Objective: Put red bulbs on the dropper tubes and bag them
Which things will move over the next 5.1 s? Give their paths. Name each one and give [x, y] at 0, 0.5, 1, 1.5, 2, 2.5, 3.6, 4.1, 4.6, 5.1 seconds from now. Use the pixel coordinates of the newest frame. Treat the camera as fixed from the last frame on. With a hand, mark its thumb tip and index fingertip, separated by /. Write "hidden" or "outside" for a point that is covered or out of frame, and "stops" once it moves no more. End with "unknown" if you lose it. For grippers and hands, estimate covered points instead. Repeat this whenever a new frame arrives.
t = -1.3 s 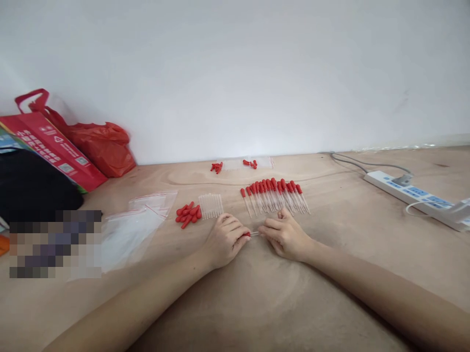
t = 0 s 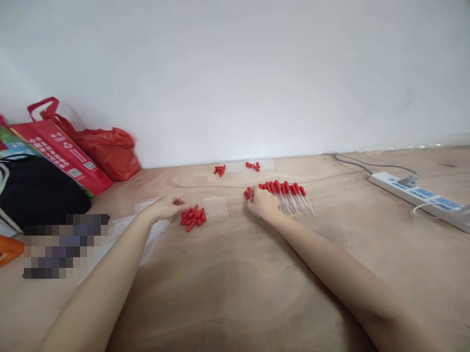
clear glass dropper tube: [253, 199] [251, 203] [249, 206] [247, 210] [247, 210] [247, 210] [247, 210] [247, 210] [247, 210] hidden
red rubber bulb: [185, 213] [185, 212] [184, 209] [242, 217] [250, 229] [251, 236] [257, 188] [252, 190] [253, 189] hidden
clear glass dropper tube: [225, 207] [225, 207] [226, 199] [263, 217] [261, 228] [260, 236] [262, 200] [255, 199] hidden hidden
left hand: [193, 207]/[186, 210] [195, 212]/[186, 214] [192, 210]/[181, 214] [239, 218]/[242, 214] [252, 231]/[255, 232] [254, 237]/[254, 241] [245, 233]/[242, 234] [246, 234]/[244, 237] [241, 228]/[240, 231] [191, 211]/[184, 216]
right hand: [253, 199]/[253, 195] [231, 205]/[232, 204] [230, 206]/[232, 206] [281, 225]/[268, 219] [272, 231]/[263, 229] [271, 235]/[263, 237] [264, 198]/[263, 193] [254, 199]/[254, 197] [252, 197]/[253, 198] [223, 204]/[227, 205]

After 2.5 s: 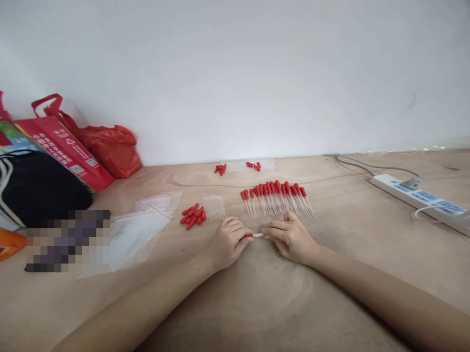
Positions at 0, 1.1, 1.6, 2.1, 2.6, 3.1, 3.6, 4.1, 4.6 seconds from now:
red rubber bulb: [250, 236] [257, 188] [252, 189] [253, 189] hidden hidden hidden hidden hidden
clear glass dropper tube: [258, 236] [262, 199] [254, 198] hidden hidden hidden hidden hidden hidden
red rubber bulb: hidden hidden hidden [186, 211] [183, 210] [188, 197] [247, 229] [248, 230] [250, 232]
clear glass dropper tube: hidden hidden hidden [222, 205] [221, 204] [222, 197] [267, 223] [258, 229] [258, 231]
left hand: [252, 236]/[252, 240] [243, 232]/[241, 234] [245, 233]/[243, 236] [240, 227]/[239, 230] [190, 209]/[183, 214] [190, 201]/[187, 202] [252, 232]/[252, 231] [253, 232]/[253, 232] [253, 235]/[252, 238]
right hand: [269, 235]/[261, 236] [264, 198]/[263, 193] [253, 199]/[254, 196] [251, 196]/[252, 198] [223, 203]/[226, 204] [224, 200]/[228, 202] [276, 226]/[266, 222] [269, 232]/[258, 228] [270, 231]/[257, 231]

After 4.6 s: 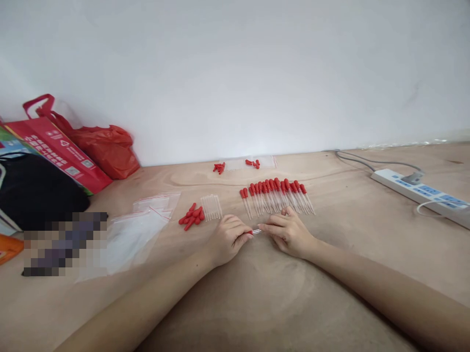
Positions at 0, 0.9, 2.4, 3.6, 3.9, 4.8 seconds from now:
red rubber bulb: [249, 232] [247, 231] hidden [231, 195] stops
clear glass dropper tube: [257, 231] [253, 231] hidden [241, 206] stops
red rubber bulb: hidden [191, 208] [189, 207] [243, 223] [243, 225] [245, 232]
clear glass dropper tube: hidden [218, 205] [219, 204] [264, 213] [255, 224] [256, 231]
left hand: [252, 235]/[252, 237] [249, 232]/[249, 230] [196, 203]/[187, 210] [243, 225]/[248, 223] [246, 228]/[249, 228] [248, 233]/[248, 236]
right hand: [270, 230]/[257, 230] [262, 233]/[258, 232] [223, 203]/[227, 204] [272, 218]/[263, 213] [269, 228]/[260, 226] [268, 230]/[258, 230]

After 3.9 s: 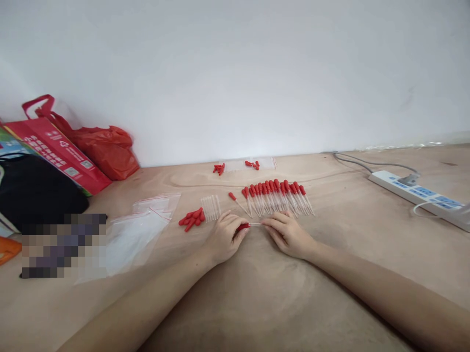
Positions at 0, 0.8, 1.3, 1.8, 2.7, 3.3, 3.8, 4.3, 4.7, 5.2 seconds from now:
red rubber bulb: [244, 226] [246, 232] [248, 236] [253, 203] [244, 192] hidden hidden hidden hidden hidden
clear glass dropper tube: [256, 225] [257, 232] [257, 235] [264, 210] [248, 199] hidden hidden hidden hidden hidden
red rubber bulb: hidden hidden hidden hidden [190, 215] [189, 212] [188, 207] [193, 204] [229, 202] [249, 228]
clear glass dropper tube: hidden hidden hidden hidden [216, 205] [216, 205] [215, 205] [228, 197] [251, 196] [260, 227]
left hand: [247, 229]/[249, 229] [248, 233]/[249, 237] [252, 238]/[251, 241] [239, 223]/[238, 218] [239, 224]/[237, 226] [198, 213]/[189, 220] [194, 211]/[186, 219] [192, 205]/[185, 211] [228, 207]/[229, 204] [253, 230]/[254, 232]
right hand: [269, 229]/[260, 226] [269, 231]/[259, 231] [263, 234]/[259, 237] [269, 214]/[267, 218] [247, 197]/[247, 195] unknown

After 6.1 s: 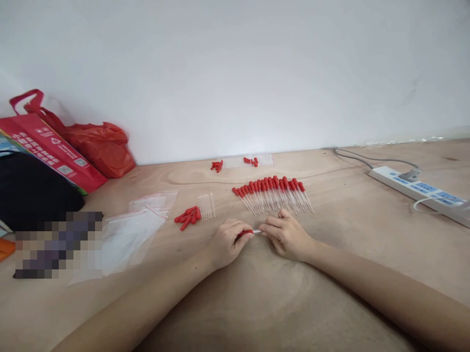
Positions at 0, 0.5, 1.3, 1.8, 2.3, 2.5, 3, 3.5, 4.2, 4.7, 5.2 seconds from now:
red rubber bulb: [248, 232] [245, 227] [246, 185] hidden hidden hidden hidden hidden hidden hidden hidden
clear glass dropper tube: [257, 232] [256, 227] [249, 194] hidden hidden hidden hidden hidden hidden hidden hidden
red rubber bulb: hidden hidden [189, 211] [189, 209] [188, 207] [192, 198] [242, 222] [242, 222] [244, 229] [243, 233] [245, 227]
clear glass dropper tube: hidden hidden [212, 206] [212, 206] [211, 205] [213, 196] [260, 217] [255, 221] [254, 228] [254, 231] [251, 228]
left hand: [252, 234]/[253, 237] [251, 231]/[250, 233] [240, 231]/[240, 231] [203, 199]/[199, 200] [195, 211]/[186, 218] [194, 200]/[188, 202] [245, 225]/[248, 225] [246, 226]/[248, 224] [248, 231]/[251, 233] [249, 234]/[250, 236] [245, 227]/[249, 224]
right hand: [267, 232]/[260, 235] [262, 230]/[256, 231] [249, 196]/[250, 192] [232, 200]/[231, 199] [215, 207]/[215, 201] [218, 203]/[218, 199] [270, 220]/[263, 216] [266, 224]/[259, 220] [269, 224]/[258, 225] [262, 230]/[259, 234] [258, 230]/[259, 233]

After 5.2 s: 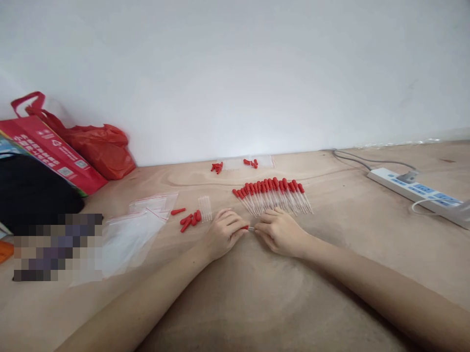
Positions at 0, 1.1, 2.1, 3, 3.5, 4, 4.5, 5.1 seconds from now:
red rubber bulb: [245, 228] hidden hidden [230, 196] [230, 196] [230, 196] hidden hidden
clear glass dropper tube: [252, 229] hidden hidden [240, 206] [240, 206] [240, 206] hidden hidden
red rubber bulb: [178, 211] [178, 211] [203, 198] [242, 223] [244, 229] [245, 233] [233, 198] [234, 186]
clear glass dropper tube: [209, 206] [209, 206] [230, 190] [255, 223] [254, 230] [253, 232] [246, 207] [234, 195]
left hand: [246, 228]/[249, 225] [193, 197]/[191, 200] [206, 200]/[206, 200] [245, 227]/[249, 227] [248, 231]/[250, 234] [250, 234]/[249, 239] [219, 199]/[217, 198] unknown
right hand: [259, 231]/[260, 234] [224, 202]/[224, 200] [232, 194]/[231, 189] [266, 226]/[259, 224] [264, 230]/[256, 232] [258, 232]/[255, 235] [249, 209]/[247, 211] [234, 198]/[236, 195]

